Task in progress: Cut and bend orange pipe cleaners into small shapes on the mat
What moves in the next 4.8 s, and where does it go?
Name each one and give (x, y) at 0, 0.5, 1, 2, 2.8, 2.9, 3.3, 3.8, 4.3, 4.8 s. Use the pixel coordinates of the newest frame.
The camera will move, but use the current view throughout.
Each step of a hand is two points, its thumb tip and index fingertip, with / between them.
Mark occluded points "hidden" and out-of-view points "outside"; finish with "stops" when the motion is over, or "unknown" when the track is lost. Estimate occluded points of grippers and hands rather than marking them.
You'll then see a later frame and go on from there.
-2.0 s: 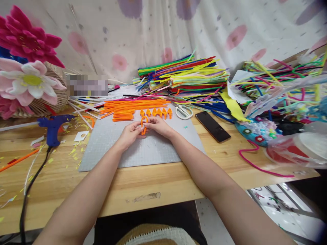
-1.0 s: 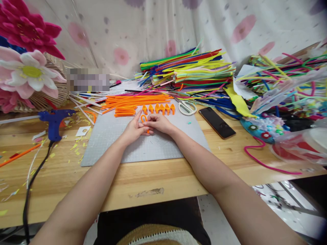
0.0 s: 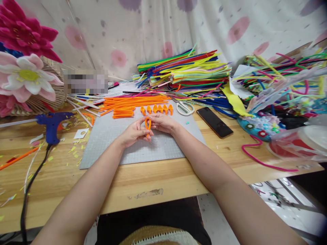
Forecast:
bent orange pipe cleaner piece: (148, 127) (150, 126) (147, 129) (138, 125) (140, 128) (140, 126) (139, 128) (139, 126) (138, 128) (134, 126)
left hand: (151, 132)/(150, 117) (153, 132)/(150, 116) (149, 126)/(145, 115) (128, 122)/(128, 121) (139, 126)/(137, 122) (137, 125)/(136, 123) (140, 124)/(136, 122) (135, 121)/(131, 121) (137, 123)/(131, 122) (135, 121)/(129, 122)
right hand: (147, 118)/(147, 120) (148, 116)/(151, 119) (147, 120)/(148, 117) (146, 119)/(148, 116) (140, 120)/(143, 121) (140, 120)/(143, 121) (138, 121)/(141, 120) (142, 114)/(147, 115) (140, 117)/(142, 118) (135, 122)/(137, 122)

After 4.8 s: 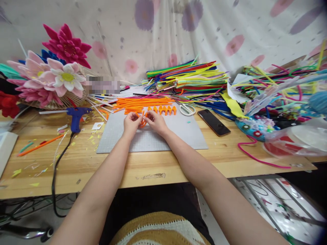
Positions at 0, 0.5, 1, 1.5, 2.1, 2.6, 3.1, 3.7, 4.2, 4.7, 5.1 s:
bent orange pipe cleaner piece: (143, 120) (142, 120) (140, 123) (141, 122) (134, 121) (138, 119) (137, 121) (138, 119) (140, 120) (143, 123) (147, 124)
left hand: (144, 116)/(138, 117) (141, 114)/(136, 114) (135, 111)/(132, 111) (141, 111)/(138, 112) (126, 107)/(126, 113) (116, 106)/(121, 111) (134, 112)/(136, 115) (135, 110)/(139, 114) (140, 114)/(140, 117) (147, 120)/(147, 126) (150, 123)/(149, 123)
right hand: (144, 118)/(145, 118) (143, 116)/(144, 116) (141, 122)/(141, 125) (141, 117)/(142, 121) (137, 124)/(143, 131) (141, 122)/(144, 128) (138, 125)/(143, 133) (138, 124)/(142, 131) (138, 122)/(142, 130) (146, 118)/(149, 119) (152, 116)/(154, 117)

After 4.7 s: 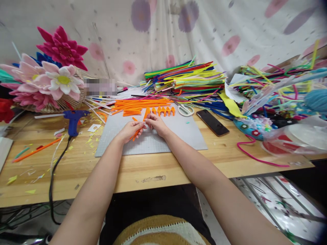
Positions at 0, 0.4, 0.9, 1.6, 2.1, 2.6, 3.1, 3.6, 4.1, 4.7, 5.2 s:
bent orange pipe cleaner piece: (142, 125) (147, 126) (140, 122) (143, 124) (146, 123) (148, 120) (146, 125) (144, 125) (144, 127) (144, 127) (141, 122)
left hand: (146, 122)/(146, 128) (149, 125)/(148, 125) (142, 121)/(143, 123) (145, 124)/(144, 122) (148, 127)/(148, 124) (149, 128)/(149, 127) (150, 125)/(149, 127) (147, 120)/(148, 123) (150, 121)/(147, 125) (148, 123)/(145, 124) (141, 120)/(143, 120)
right hand: (145, 120)/(147, 121) (151, 117)/(153, 118) (144, 121)/(144, 120) (146, 117)/(146, 117) (146, 119)/(146, 117) (144, 120)/(145, 117) (144, 119)/(145, 116) (147, 115)/(148, 116) (147, 114)/(148, 117) (147, 113)/(153, 115) (144, 117)/(146, 116)

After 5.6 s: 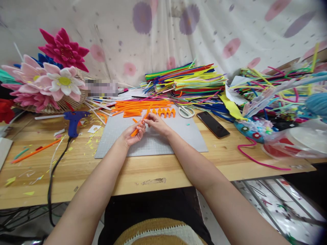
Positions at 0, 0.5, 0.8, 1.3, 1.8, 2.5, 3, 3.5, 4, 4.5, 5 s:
bent orange pipe cleaner piece: (142, 124) (143, 124) (143, 124) (148, 119) (144, 123) (142, 124) (147, 126) (150, 120) (145, 125) (141, 126) (142, 129)
left hand: (142, 121)/(143, 122) (143, 122)/(144, 121) (143, 123)/(144, 122) (147, 126)/(146, 127) (145, 123)/(145, 124) (142, 124)/(142, 123) (149, 128)/(146, 130) (147, 126)/(148, 128) (149, 122)/(146, 123) (143, 118)/(140, 120) (142, 118)/(140, 120)
right hand: (143, 120)/(145, 121) (144, 119)/(148, 120) (144, 119)/(148, 121) (146, 122)/(150, 123) (150, 110)/(154, 103) (142, 121)/(147, 122) (148, 125)/(153, 125) (149, 122)/(153, 125) (148, 120)/(149, 121) (140, 124)/(139, 127) (142, 129)/(143, 133)

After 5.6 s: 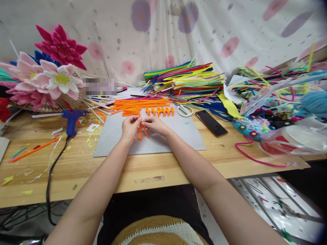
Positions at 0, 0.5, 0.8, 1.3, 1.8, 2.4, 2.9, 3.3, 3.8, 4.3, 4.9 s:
bent orange pipe cleaner piece: (141, 129) (141, 126) (144, 122) (148, 125) (147, 126) (148, 126) (149, 122) (150, 123) (149, 122) stops
left hand: (144, 118)/(140, 118) (139, 113)/(138, 118) (143, 117)/(140, 120) (148, 122)/(149, 120) (150, 121)/(150, 124) (150, 125)/(151, 126) (148, 125)/(151, 125) (150, 125)/(154, 125) (151, 125)/(153, 125) (149, 124)/(151, 125) (152, 126)/(152, 126)
right hand: (140, 123)/(142, 127) (140, 117)/(142, 120) (145, 113)/(148, 116) (145, 115)/(149, 117) (145, 114)/(148, 116) (145, 119)/(146, 120) (149, 114)/(147, 117) (148, 112)/(149, 115) (148, 114)/(147, 117) (146, 122)/(148, 123) (146, 123)/(150, 123)

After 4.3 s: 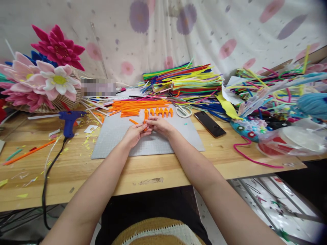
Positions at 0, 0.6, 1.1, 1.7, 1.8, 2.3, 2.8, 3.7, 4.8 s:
left hand: (148, 125)/(150, 126) (151, 127)/(151, 128) (149, 129)/(149, 126) (148, 122)/(146, 125) (148, 123)/(146, 125) (151, 129)/(146, 127) (149, 129)/(147, 126) (145, 119)/(143, 125) (148, 122)/(146, 125)

